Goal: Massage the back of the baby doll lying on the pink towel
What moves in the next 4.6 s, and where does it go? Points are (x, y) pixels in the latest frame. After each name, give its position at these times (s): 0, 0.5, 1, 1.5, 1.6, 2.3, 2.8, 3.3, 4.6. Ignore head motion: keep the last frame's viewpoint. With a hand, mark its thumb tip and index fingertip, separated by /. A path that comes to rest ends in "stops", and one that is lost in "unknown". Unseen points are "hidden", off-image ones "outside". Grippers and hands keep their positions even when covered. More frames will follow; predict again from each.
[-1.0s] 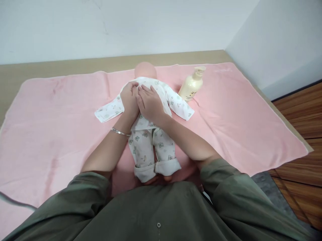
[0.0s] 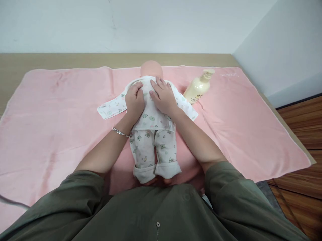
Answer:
left hand: (139, 90)/(144, 85) (137, 90)/(143, 85) (138, 92)/(142, 85) (138, 92)/(143, 85) (137, 91)/(143, 85) (137, 92)/(143, 86) (138, 88)/(144, 85) (138, 89)/(143, 85) (149, 90)/(149, 82)
right hand: (148, 91)/(148, 81) (144, 97)/(141, 88) (145, 107)/(146, 92) (148, 95)/(153, 81) (147, 98)/(153, 84) (147, 101)/(150, 86) (150, 93)/(151, 81) (149, 98)/(142, 89) (150, 96)/(150, 85)

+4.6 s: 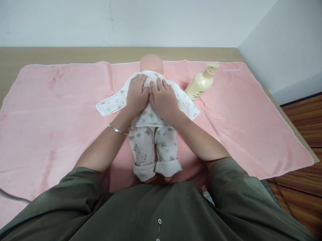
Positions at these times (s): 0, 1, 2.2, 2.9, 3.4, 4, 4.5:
left hand: (148, 86)/(149, 77) (147, 86)/(149, 77) (146, 86)/(148, 80) (146, 90)/(152, 92) (147, 89)/(150, 79) (145, 85)/(144, 76) (150, 89)/(148, 80)
right hand: (150, 93)/(150, 81) (152, 91)/(150, 80) (152, 94)/(152, 85) (155, 88)/(156, 76) (153, 98)/(150, 87) (151, 94)/(152, 82) (154, 87)/(155, 82)

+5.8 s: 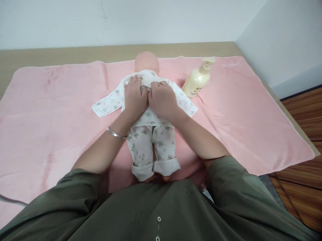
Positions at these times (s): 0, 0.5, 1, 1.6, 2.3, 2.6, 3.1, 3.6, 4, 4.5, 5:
left hand: (144, 88)/(143, 76) (151, 89)/(149, 80) (150, 90)/(149, 80) (143, 86)/(144, 75) (147, 88)/(145, 78) (143, 86)/(142, 75) (148, 90)/(148, 80) (144, 86)/(145, 80) (147, 88)/(145, 81) (145, 87)/(148, 90) (142, 83)/(146, 82)
right hand: (151, 89)/(151, 92) (154, 85)/(152, 85) (153, 84)/(150, 81) (149, 89)/(150, 93) (150, 84)/(151, 84) (148, 91)/(148, 90) (151, 86)/(152, 74) (150, 87)/(152, 80) (152, 85)/(153, 77) (150, 87)/(149, 77) (147, 93)/(150, 82)

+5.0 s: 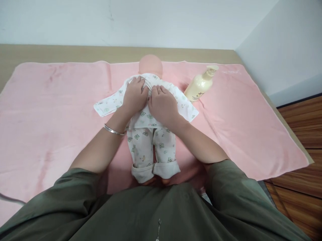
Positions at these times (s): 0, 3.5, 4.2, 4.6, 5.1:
right hand: (150, 96)/(153, 85) (148, 94)/(142, 95) (152, 91)/(150, 75) (150, 90)/(149, 78) (152, 88)/(152, 69)

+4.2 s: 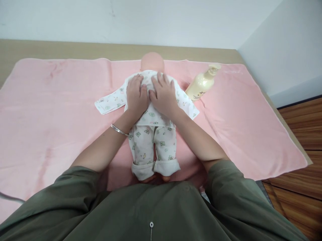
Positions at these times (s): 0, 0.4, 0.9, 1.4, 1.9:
left hand: (145, 83)/(145, 76) (145, 83)/(146, 79) (145, 86)/(146, 79) (155, 79)/(159, 66) (187, 55)/(209, 60)
right hand: (153, 89)/(152, 73) (151, 89)/(151, 76) (153, 86)/(154, 67) (212, 51)/(221, 25) (198, 57)/(192, 68)

